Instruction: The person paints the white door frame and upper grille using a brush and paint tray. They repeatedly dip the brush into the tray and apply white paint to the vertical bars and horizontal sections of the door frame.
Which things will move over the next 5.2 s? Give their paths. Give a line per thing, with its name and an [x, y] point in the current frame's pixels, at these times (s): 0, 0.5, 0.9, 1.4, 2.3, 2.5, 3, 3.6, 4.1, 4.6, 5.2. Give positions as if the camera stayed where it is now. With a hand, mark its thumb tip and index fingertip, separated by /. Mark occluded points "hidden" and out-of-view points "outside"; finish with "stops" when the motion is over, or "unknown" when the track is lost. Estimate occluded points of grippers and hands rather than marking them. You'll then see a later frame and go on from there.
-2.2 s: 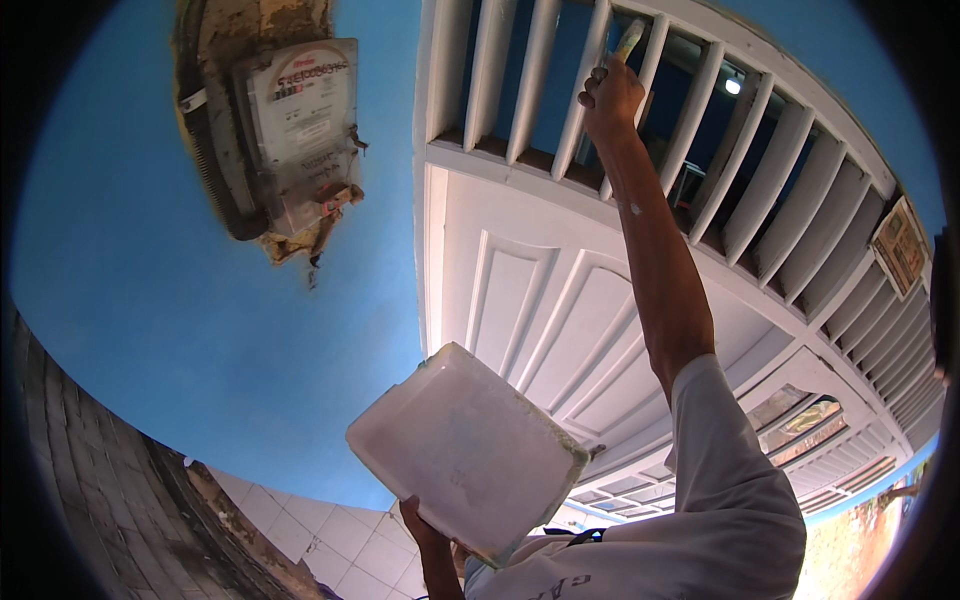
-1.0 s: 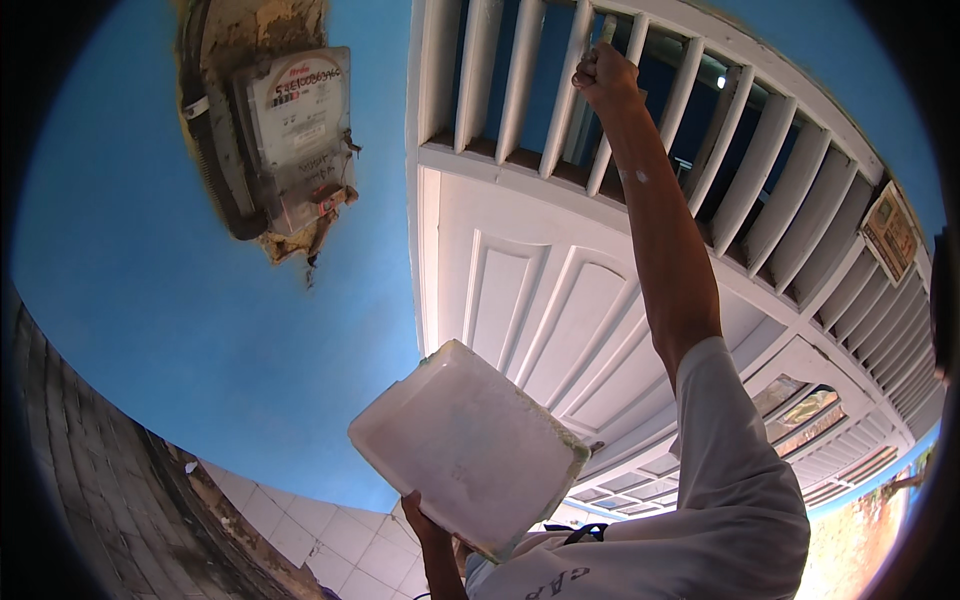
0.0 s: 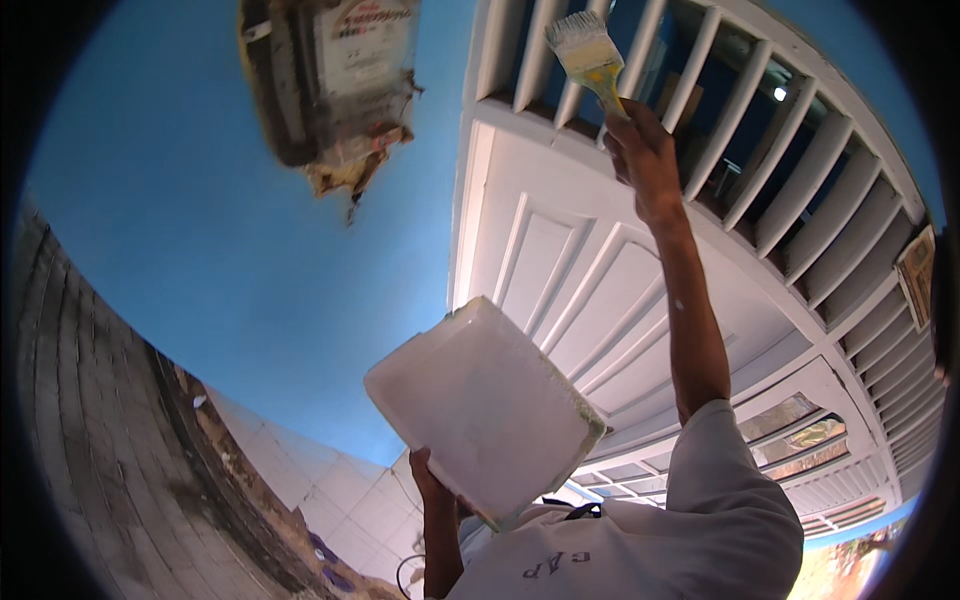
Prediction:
white plastic paint tray: [483, 411] [487, 406] [491, 408] [490, 404] [499, 410] [504, 415] [501, 415] [480, 405] [477, 415] [472, 406] [480, 408]
yellow-handled paintbrush: [595, 69] [499, 350] [510, 369] [531, 365] [523, 382] [503, 421] [505, 372] [553, 306] [625, 31] [628, 5] [626, 2]
left hand: [425, 447]/[436, 424] [433, 437]/[441, 415] [438, 439]/[446, 417] [435, 437]/[439, 414] [438, 430]/[450, 416] [444, 429]/[457, 410] [444, 440]/[450, 418] [421, 446]/[429, 426] [420, 456]/[426, 433] [420, 447]/[426, 423] [425, 446]/[431, 425]
right hand: [613, 122]/[606, 112] [538, 356]/[515, 345] [549, 370]/[536, 362] [554, 375]/[549, 369] [549, 372]/[538, 372] [524, 396]/[513, 400] [537, 359]/[530, 360] [582, 332]/[566, 338] [609, 50]/[598, 58] [615, 19]/[613, 30] [616, 17]/[612, 25]

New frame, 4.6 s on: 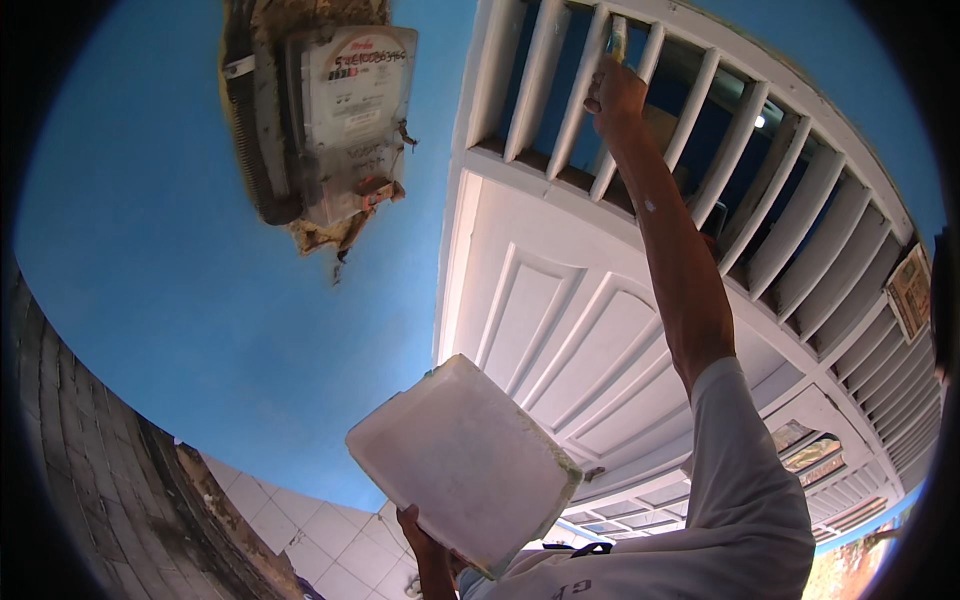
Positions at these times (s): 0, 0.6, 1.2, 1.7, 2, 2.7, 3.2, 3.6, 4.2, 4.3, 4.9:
yellow-handled paintbrush: [618, 43] [616, 40] [628, 49] [625, 45] [617, 60] [620, 41] [558, 44] [562, 26] [572, 23] [570, 29] [563, 33]
right hand: [604, 58]/[602, 70] [605, 56]/[601, 65] [607, 58]/[597, 68] [605, 55]/[598, 66] [599, 76]/[592, 84] [607, 56]/[601, 68] [545, 63]/[536, 74] [546, 40]/[544, 49] [556, 32]/[556, 40] [553, 38]/[548, 47] [549, 52]/[543, 63]

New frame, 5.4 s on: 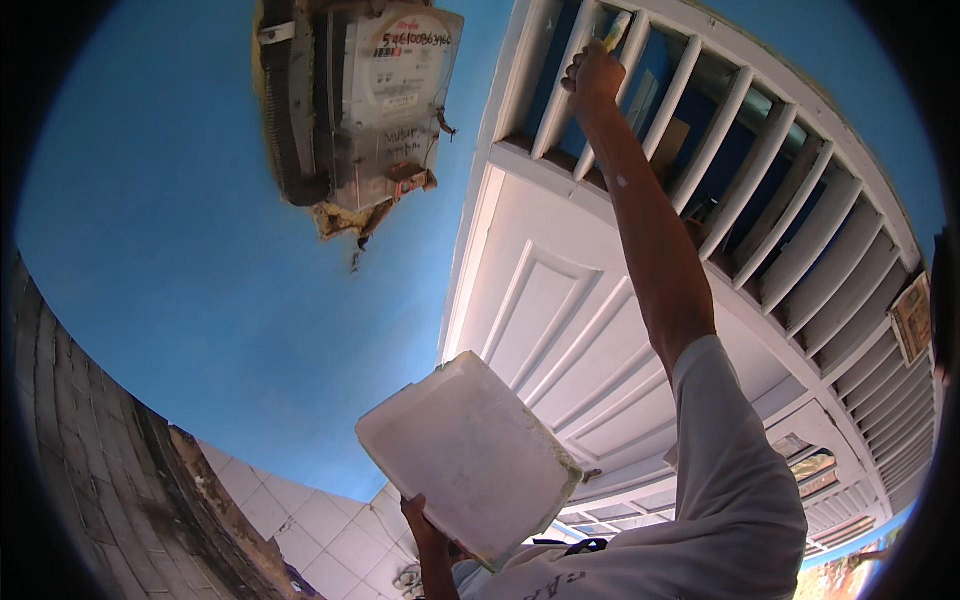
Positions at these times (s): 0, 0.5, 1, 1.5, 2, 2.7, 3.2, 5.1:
yellow-handled paintbrush: [614, 36] [582, 36] [562, 39] [556, 32] [545, 16] [534, 46] [557, 26] [626, 275]
right hand: [595, 43]/[588, 53] [564, 55]/[554, 66] [539, 71]/[537, 77] [545, 51]/[537, 55] [523, 34]/[523, 33] [512, 77]/[506, 76] [537, 37]/[531, 39] [635, 352]/[639, 313]

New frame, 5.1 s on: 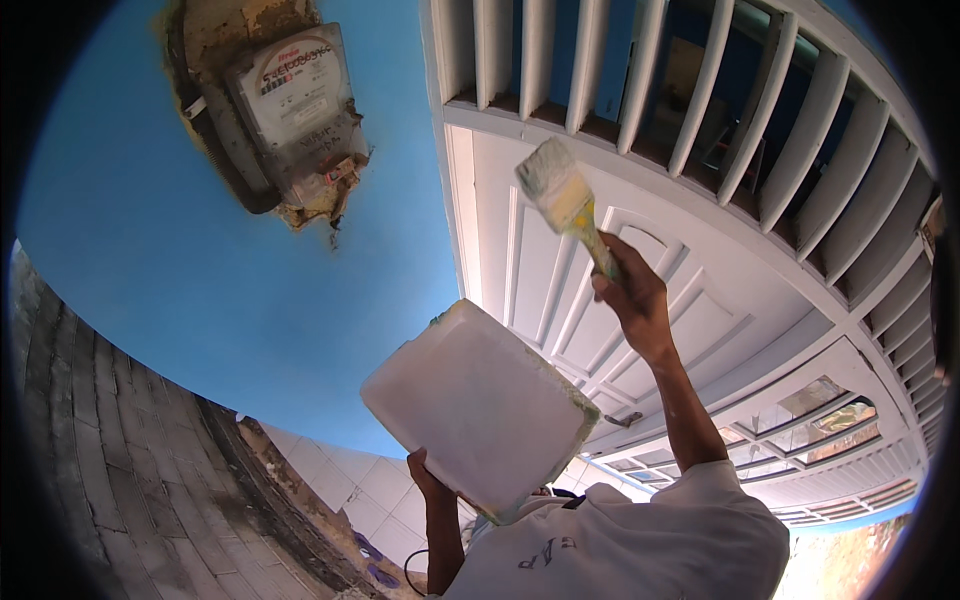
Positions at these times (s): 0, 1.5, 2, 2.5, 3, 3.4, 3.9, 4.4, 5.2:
white plastic paint tray: [478, 409] [514, 431] [511, 428] [507, 402] [498, 416] [496, 424] [493, 427] [495, 422] [498, 430]
yellow-handled paintbrush: [571, 207] [570, 413] [575, 431] [561, 430] [550, 447] stops
left hand: [421, 455]/[434, 437] [453, 473]/[462, 455] [457, 466]/[467, 439] [448, 454]/[463, 445] [437, 457]/[448, 444] [437, 461]/[448, 444] [436, 466]/[446, 445] stops
right hand: [594, 287]/[596, 245] [565, 414]/[575, 409] [572, 430]/[575, 427] [581, 434]/[574, 425] [678, 320]/[660, 283] outside [693, 26]/[696, 2] [667, 367]/[664, 375] [630, 476]/[631, 485]

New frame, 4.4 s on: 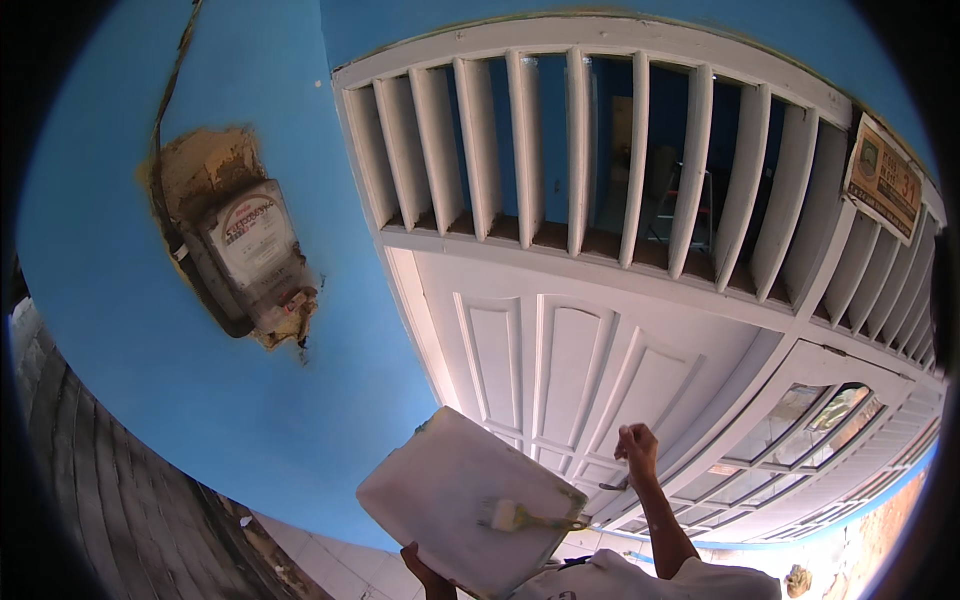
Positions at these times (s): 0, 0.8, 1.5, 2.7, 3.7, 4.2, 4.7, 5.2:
white plastic paint tray: [468, 502] [470, 509] [477, 500] [490, 494] [492, 496] [486, 509] [484, 509] [479, 501]
yellow-handled paintbrush: [523, 517] [519, 523] [524, 517] [546, 472] [522, 483] [512, 475] [476, 499] [499, 448]
left hand: [413, 546]/[423, 525] [409, 547]/[420, 524] [413, 537]/[421, 522] [434, 525]/[443, 510] [440, 532]/[451, 515] [440, 543]/[452, 528] [437, 539]/[447, 523] [428, 530]/[440, 516]
right hand: [624, 425]/[625, 433] [628, 533]/[632, 541] [621, 531]/[615, 533] [550, 465]/[551, 461] [536, 497]/[523, 489] [510, 465]/[510, 463] [488, 504]/[476, 497] [497, 448]/[497, 438]

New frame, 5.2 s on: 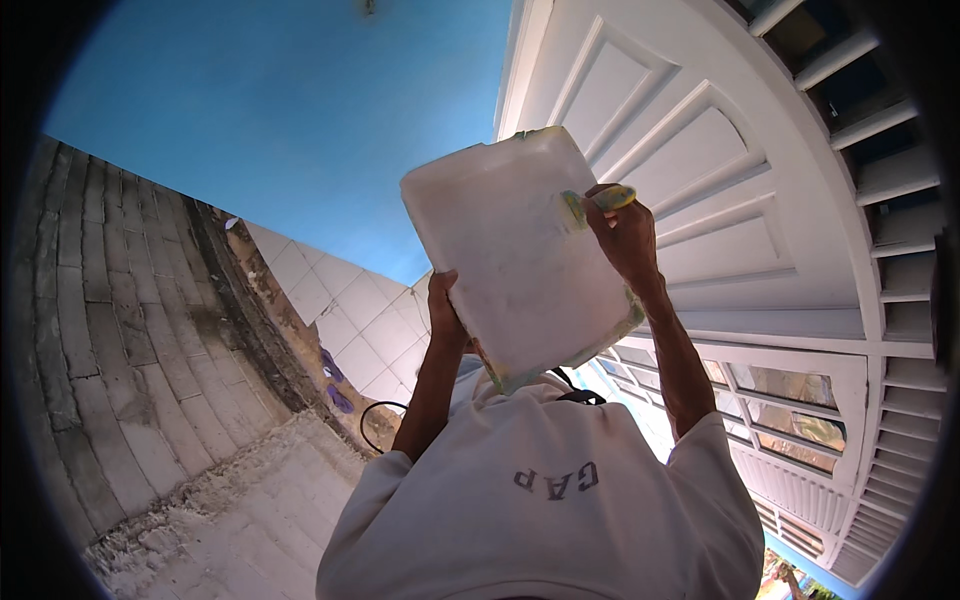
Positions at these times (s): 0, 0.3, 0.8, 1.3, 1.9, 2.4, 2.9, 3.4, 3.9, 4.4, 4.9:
white plastic paint tray: [521, 256] [514, 247] [515, 251] [518, 254] [542, 251] [535, 249] [540, 258] [544, 264] stops
yellow-handled paintbrush: [585, 207] [561, 223] [583, 232] [572, 246] [587, 246] [790, 179] hidden hidden hidden hidden hidden
left hand: [448, 271]/[464, 255] [442, 267]/[458, 254] [445, 274]/[462, 254] [454, 275]/[467, 257] [474, 250]/[487, 242] [477, 249]/[491, 241] [480, 257]/[492, 251] [479, 271]/[492, 262] [478, 273]/[492, 262] stops
right hand: [584, 205]/[588, 194] [568, 238]/[568, 221] [582, 236]/[583, 226] [575, 257]/[577, 244] [591, 250]/[599, 238] [817, 196]/[835, 190] unknown

